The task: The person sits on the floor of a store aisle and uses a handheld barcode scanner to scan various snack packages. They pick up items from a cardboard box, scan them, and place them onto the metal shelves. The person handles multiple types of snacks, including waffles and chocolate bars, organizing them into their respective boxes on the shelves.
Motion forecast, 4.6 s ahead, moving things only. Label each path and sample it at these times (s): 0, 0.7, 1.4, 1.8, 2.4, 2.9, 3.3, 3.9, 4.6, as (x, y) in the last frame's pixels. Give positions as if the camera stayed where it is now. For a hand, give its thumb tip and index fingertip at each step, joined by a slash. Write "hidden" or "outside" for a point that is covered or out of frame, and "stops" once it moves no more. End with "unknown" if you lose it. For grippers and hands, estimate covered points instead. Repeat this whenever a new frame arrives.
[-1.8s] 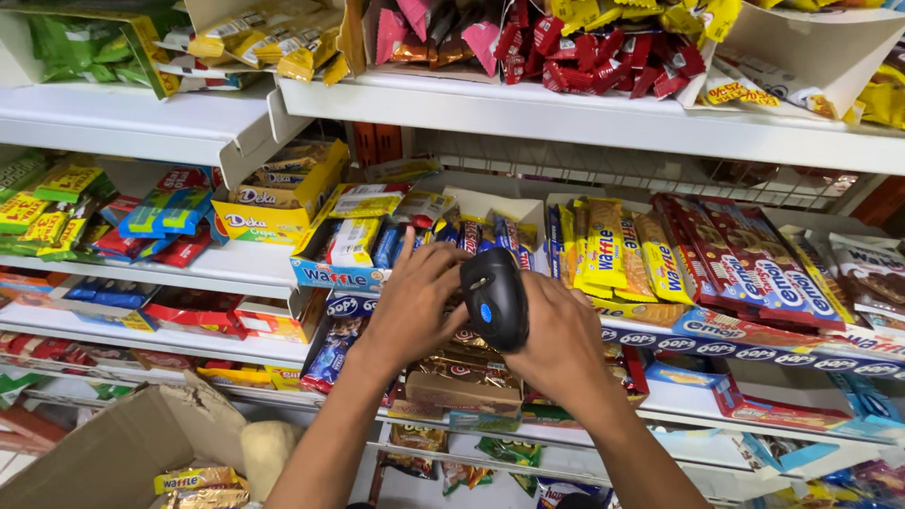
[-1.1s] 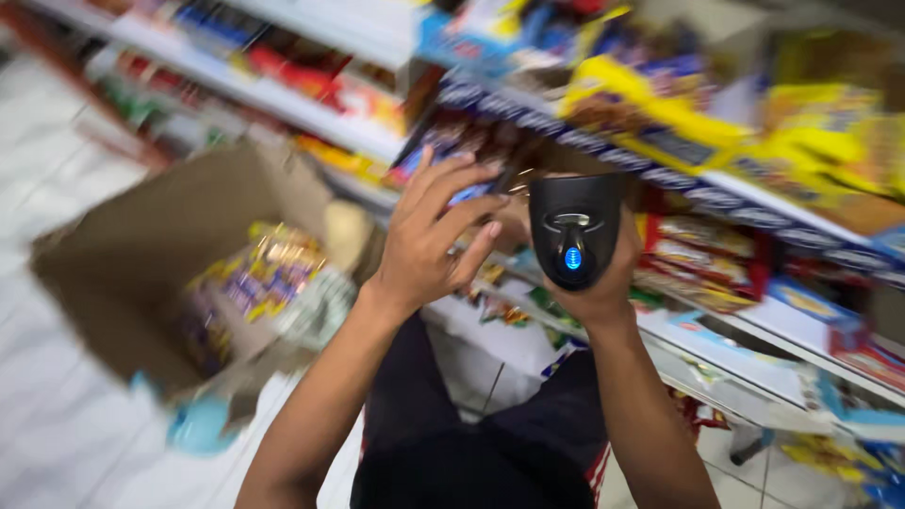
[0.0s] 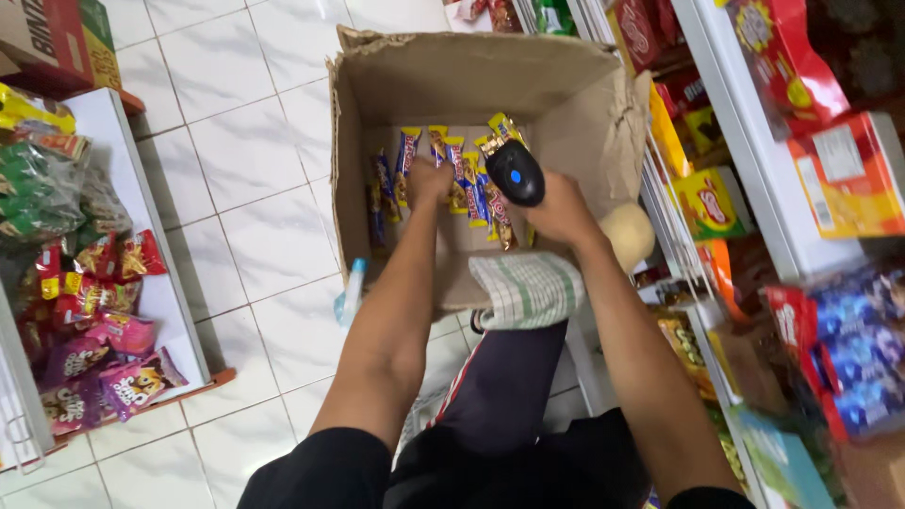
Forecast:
black handheld barcode scanner: (515, 173) (501, 187) (503, 177) (507, 178) (558, 162) (593, 259) (585, 309) (633, 364) (653, 424)
bunch of blue-and-yellow snack bars: (454, 173) (454, 177) (458, 185) (465, 186) (515, 151) (484, 247) (483, 292) (518, 353) (552, 375)
green-and-white checkered cloth: (526, 288) (526, 288) (526, 288) (526, 288) (526, 288) (526, 288) (526, 288) (567, 344) (591, 391)
left hand: (449, 162)/(431, 163) (462, 197)/(428, 176) (468, 192)/(440, 185) (476, 198)/(446, 187) (529, 167)/(516, 141) (501, 264)/(490, 230) (499, 306)/(491, 277) (527, 369)/(530, 346) (557, 389)/(555, 366)
right hand: (505, 201)/(514, 184) (493, 209)/(499, 190) (491, 201)/(499, 191) (495, 201)/(502, 196) (537, 190)/(550, 166) (562, 281)/(588, 259) (550, 312)/(578, 308) (575, 373)/(600, 339) (591, 436)/(624, 382)

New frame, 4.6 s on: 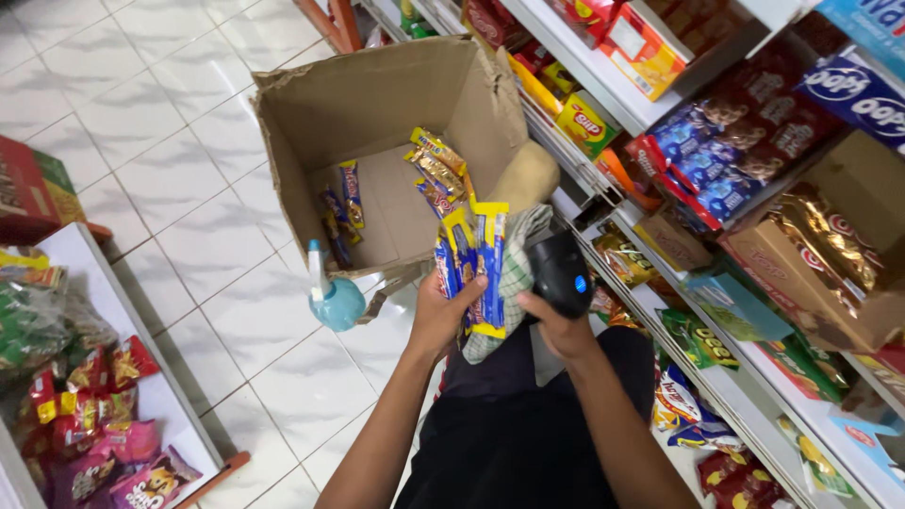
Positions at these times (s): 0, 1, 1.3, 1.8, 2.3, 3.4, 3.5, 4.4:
black handheld barcode scanner: (560, 273) (584, 291) (611, 292) (560, 301) (573, 291) (577, 286) (557, 287) (549, 284)
bunch of blue-and-yellow snack bars: (472, 266) (523, 293) (519, 285) (504, 275) (502, 285) (487, 277) (495, 278) (492, 291)
green-and-white checkered cloth: (515, 276) (535, 332) (551, 318) (534, 276) (534, 295) (530, 296) (523, 297) (522, 304)
left hand: (484, 279)/(480, 267) (527, 297)/(529, 295) (529, 282)/(534, 288) (514, 272)/(521, 277) (520, 291)/(514, 279) (492, 272)/(494, 269) (491, 266)/(506, 263) (493, 271)/(507, 265)
right hand: (519, 302)/(528, 251) (546, 308)/(557, 296) (572, 305)/(589, 290) (535, 321)/(545, 299) (541, 309)/(553, 285) (540, 304)/(555, 285) (528, 309)/(545, 280) (521, 309)/(527, 279)

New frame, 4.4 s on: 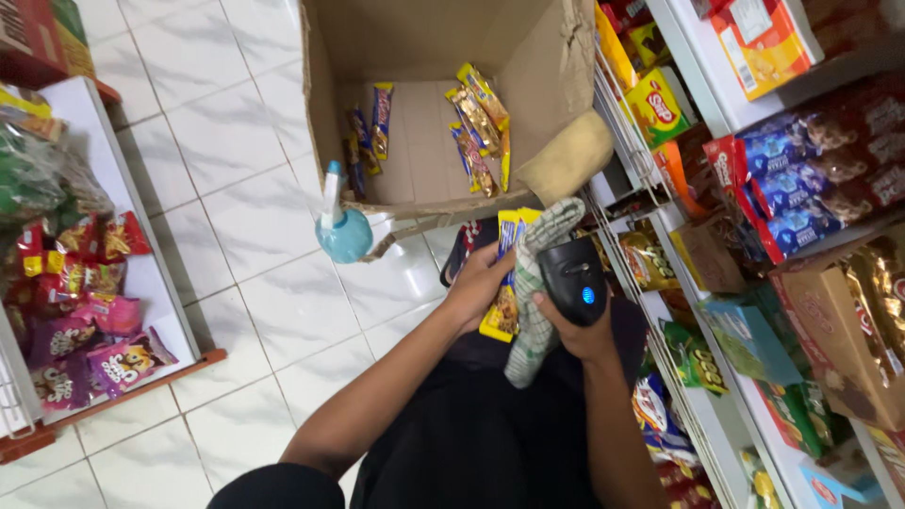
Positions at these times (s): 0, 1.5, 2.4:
black handheld barcode scanner: (573, 280) (596, 281) (682, 353)
bunch of blue-and-yellow snack bars: (509, 271) (536, 275) (614, 325)
green-and-white checkered cloth: (534, 290) (488, 217) (488, 217)
left hand: (517, 251)/(531, 247) (528, 250)/(554, 247) (635, 322)/(638, 295)
right hand: (536, 298)/(551, 268) (555, 285)/(570, 274) (629, 355)/(670, 323)

